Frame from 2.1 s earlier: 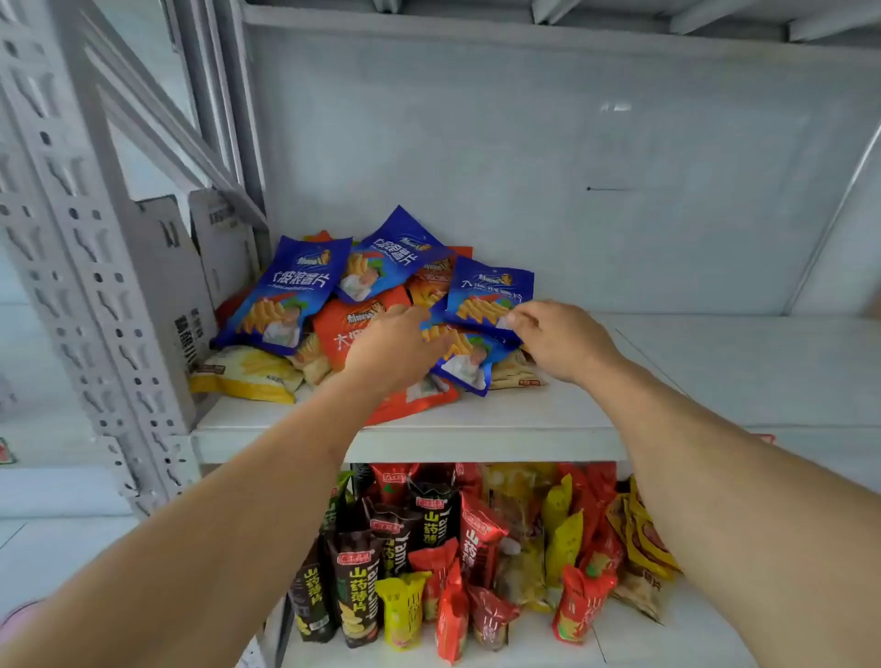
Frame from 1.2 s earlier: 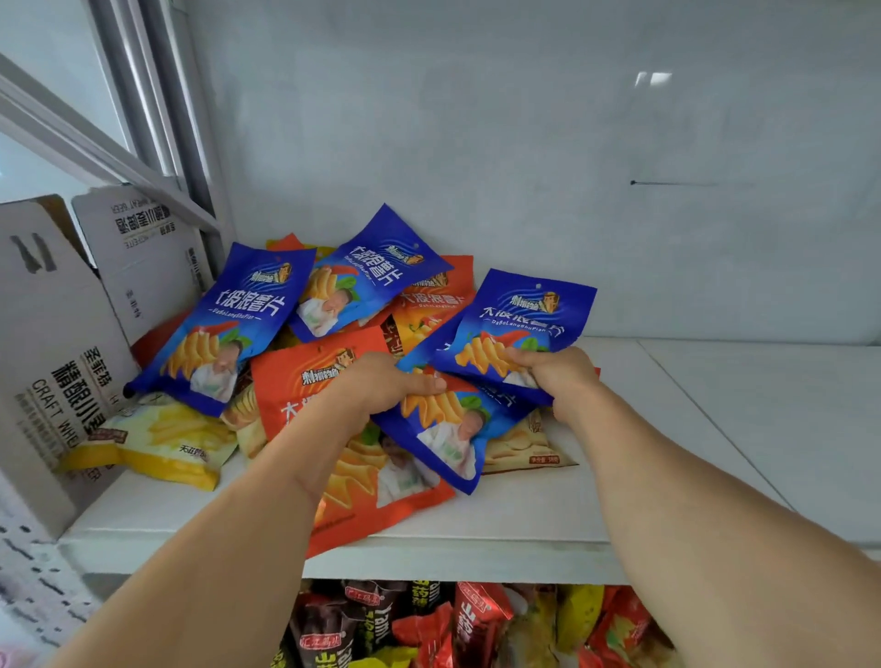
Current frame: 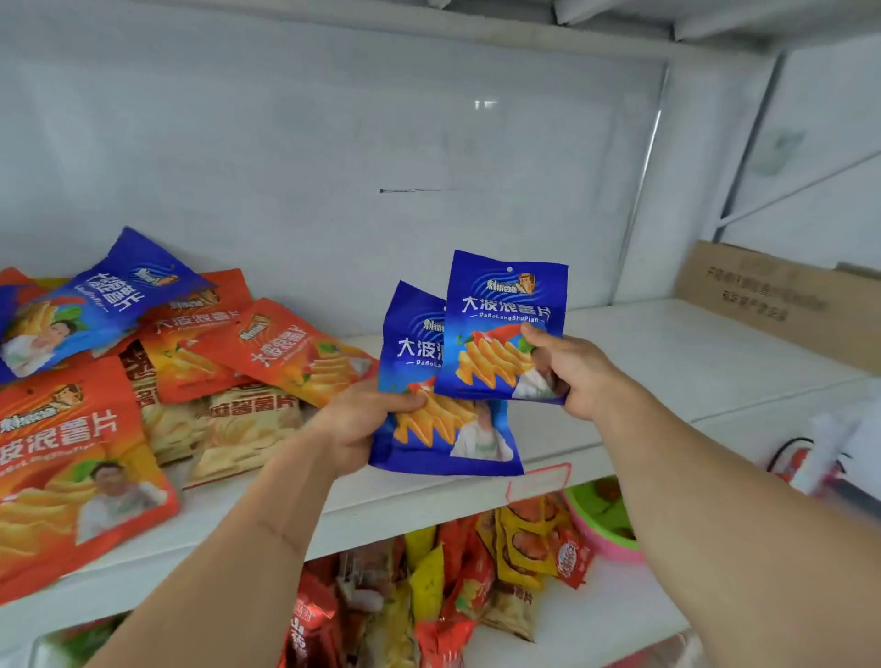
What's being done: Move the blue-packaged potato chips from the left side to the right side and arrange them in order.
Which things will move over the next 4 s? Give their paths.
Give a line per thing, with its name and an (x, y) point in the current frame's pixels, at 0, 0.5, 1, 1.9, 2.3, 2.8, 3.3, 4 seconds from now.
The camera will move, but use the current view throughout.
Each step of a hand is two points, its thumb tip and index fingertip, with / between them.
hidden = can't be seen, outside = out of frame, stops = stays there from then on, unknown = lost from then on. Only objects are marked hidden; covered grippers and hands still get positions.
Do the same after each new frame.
blue chip bag: (504, 328) (696, 314) (757, 302) (742, 314) (719, 310) (687, 308) (698, 303) (698, 303)
blue chip bag: (434, 393) (620, 363) (656, 305) (654, 285) (640, 290) (636, 278) (643, 267) (643, 267)
left hand: (425, 405)/(432, 395) (622, 364)/(622, 363) (663, 299)/(665, 309) (667, 283)/(667, 297) (647, 282)/(657, 295) (638, 280)/(648, 298) (655, 317)/(643, 323) (493, 373)/(472, 375)
right hand: (513, 325)/(520, 347) (707, 312)/(720, 333) (770, 299)/(763, 315) (754, 305)/(744, 314) (727, 303)/(722, 305) (698, 302)/(701, 301) (681, 318)/(670, 317) (525, 364)/(505, 368)

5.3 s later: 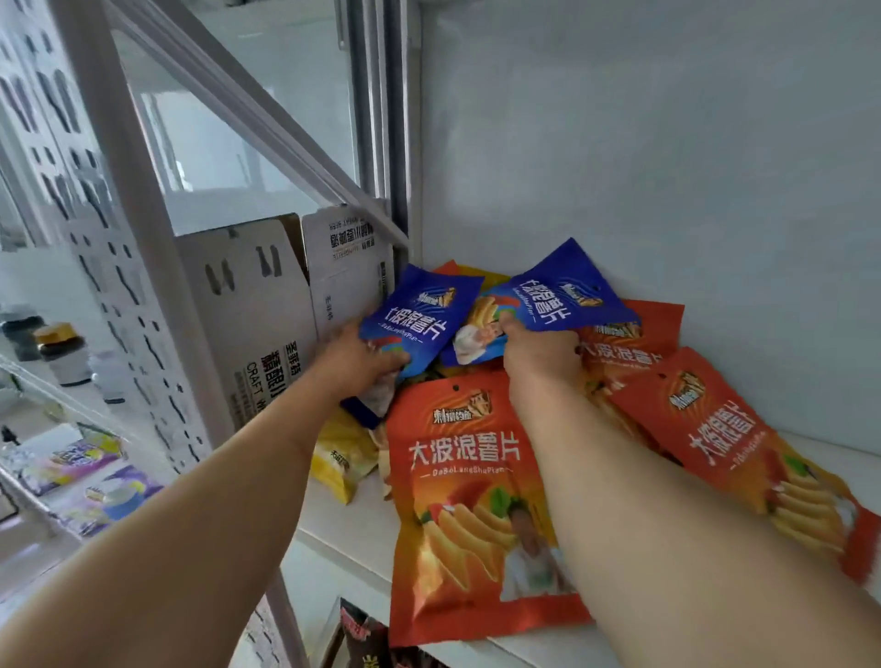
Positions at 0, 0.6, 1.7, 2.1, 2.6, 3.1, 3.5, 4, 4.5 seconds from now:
blue chip bag: (540, 306) (550, 295) outside hidden hidden hidden hidden outside outside
blue chip bag: (410, 335) (390, 347) outside hidden hidden hidden hidden hidden hidden
left hand: (415, 356)/(365, 332) (414, 360)/(383, 361) outside unknown
right hand: (506, 309)/(544, 331) (520, 306)/(533, 321) outside unknown

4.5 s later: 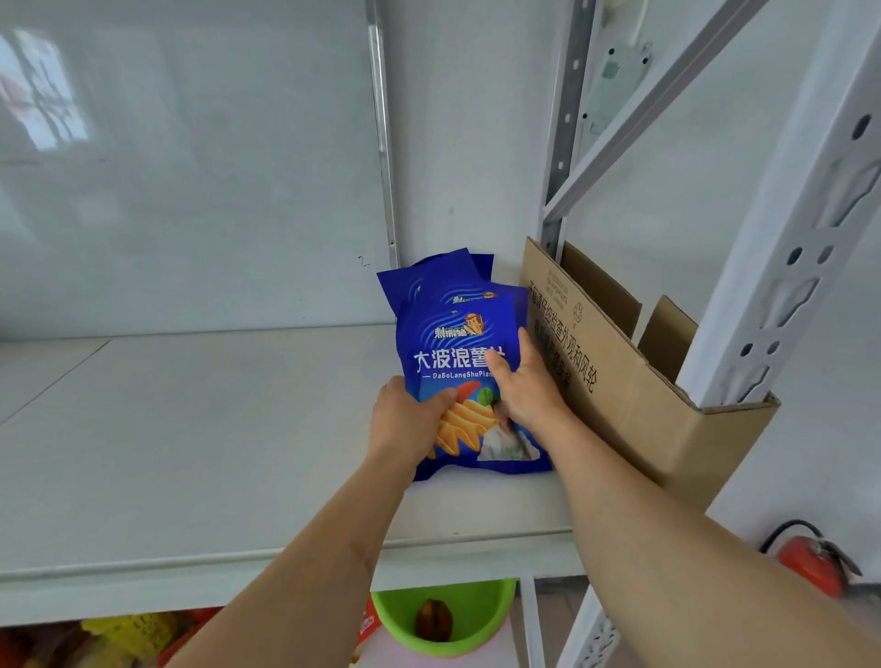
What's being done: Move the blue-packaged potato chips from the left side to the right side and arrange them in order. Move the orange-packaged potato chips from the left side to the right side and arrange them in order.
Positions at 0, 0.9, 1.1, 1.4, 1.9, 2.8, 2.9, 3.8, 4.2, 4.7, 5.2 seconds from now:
orange chip bag: outside outside outside outside outside outside outside (84, 300) (242, 312) (335, 301) (339, 298)
orange chip bag: outside outside outside outside outside outside outside (55, 414) (246, 428) (339, 408) (354, 388)
left hand: (453, 384)/(426, 384) (287, 445)/(280, 454) (173, 462)/(163, 470) outside outside outside outside (29, 298)/(51, 302) (205, 306)/(219, 311) (314, 305)/(325, 313) (302, 296)/(312, 310)
right hand: (484, 350)/(510, 328) (372, 406)/(377, 403) (265, 432)/(261, 432) (43, 446)/(43, 439) outside outside outside (10, 409)/(37, 406) (212, 419)/(233, 415) (316, 391)/(327, 391) (330, 368)/(345, 368)

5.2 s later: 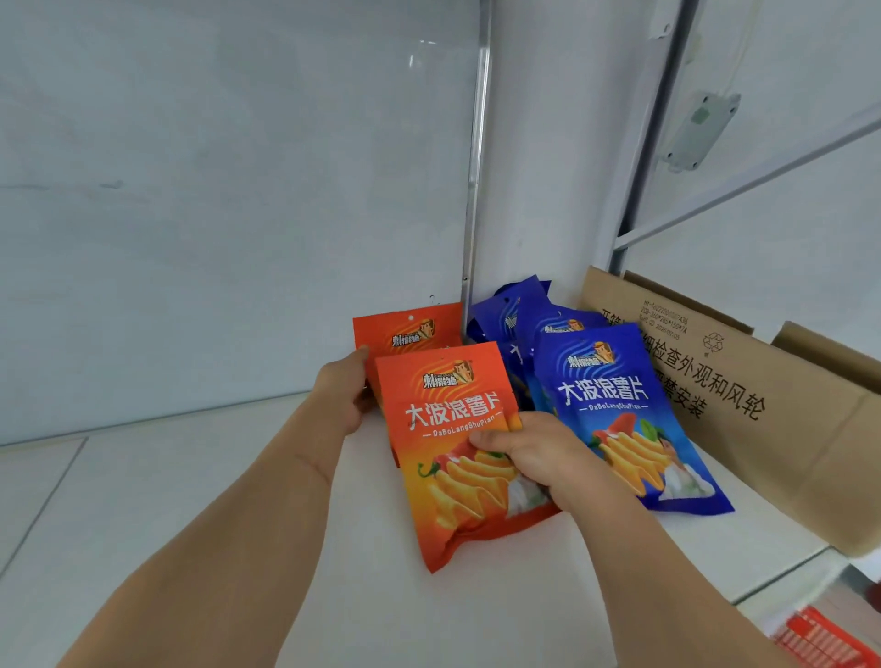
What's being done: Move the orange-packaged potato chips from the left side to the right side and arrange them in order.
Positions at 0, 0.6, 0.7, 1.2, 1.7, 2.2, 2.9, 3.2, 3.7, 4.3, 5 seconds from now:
orange chip bag: (406, 344) (420, 323) stops
orange chip bag: (461, 448) (445, 415) (447, 416) (441, 339) stops
orange chip bag: outside outside outside outside outside outside outside outside outside outside (10, 615)
left hand: (373, 347)/(382, 362) (369, 356)/(355, 362) (367, 363)/(354, 370) (260, 509)/(250, 533) outside unknown
right hand: (466, 433)/(472, 429) (446, 408)/(465, 403) (444, 406)/(475, 395) (365, 451)/(354, 440) outside unknown

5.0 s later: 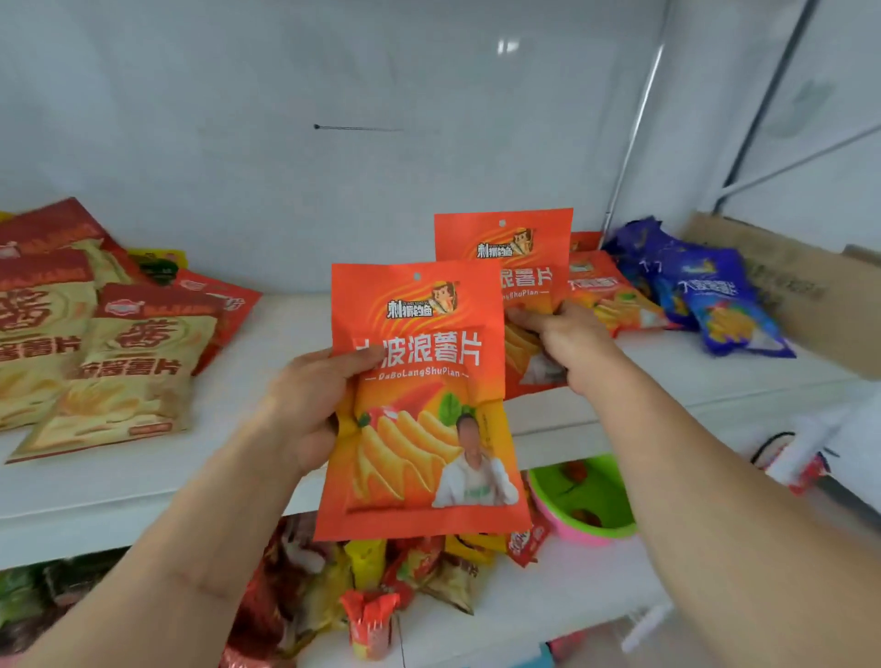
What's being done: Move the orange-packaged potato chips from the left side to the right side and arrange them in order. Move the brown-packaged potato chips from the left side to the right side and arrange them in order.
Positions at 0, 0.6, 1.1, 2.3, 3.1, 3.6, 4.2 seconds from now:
orange chip bag: (509, 296) (645, 308) (628, 314) (605, 255) stops
orange chip bag: (420, 399) (582, 347) (615, 346) (630, 324) (649, 323) stops
left hand: (392, 356)/(397, 357) (562, 308)/(554, 314) (598, 318)/(583, 324) (600, 293)/(594, 300) (596, 302)/(568, 302) (488, 390)/(494, 394) (180, 425)/(173, 430)
right hand: (502, 305)/(515, 303) (652, 301)/(660, 307) (644, 309)/(659, 307) (649, 298)/(646, 305) (654, 302)/(652, 284) (550, 350)/(529, 350) (285, 377)/(279, 382)

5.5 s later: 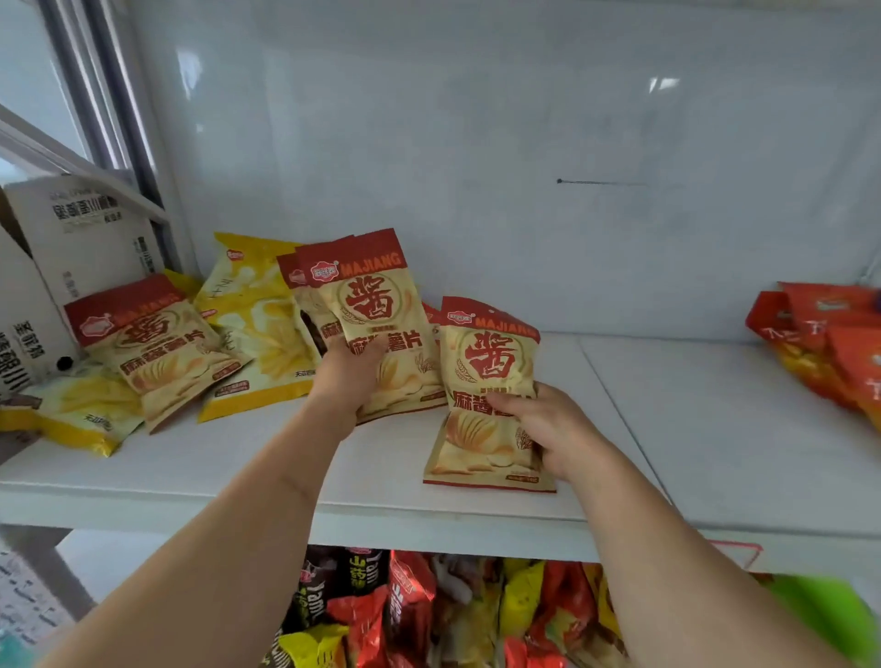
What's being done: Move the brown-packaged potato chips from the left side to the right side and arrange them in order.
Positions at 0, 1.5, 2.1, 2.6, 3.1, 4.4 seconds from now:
brown and cream chip bag: (374, 324) (725, 309) (759, 274) (759, 274) (759, 274) hidden
brown and cream chip bag: (489, 397) (807, 388) (755, 373) (726, 355) (738, 341) hidden
left hand: (384, 332)/(380, 336) (709, 338)/(705, 338) (673, 317)/(680, 340) (682, 323)/(690, 349) (659, 339)/(644, 356) (318, 324)/(312, 330)
right hand: (478, 396)/(487, 393) (808, 368)/(806, 371) (756, 355)/(764, 363) (730, 346)/(740, 361) (723, 345)/(741, 327) (364, 329)/(397, 314)

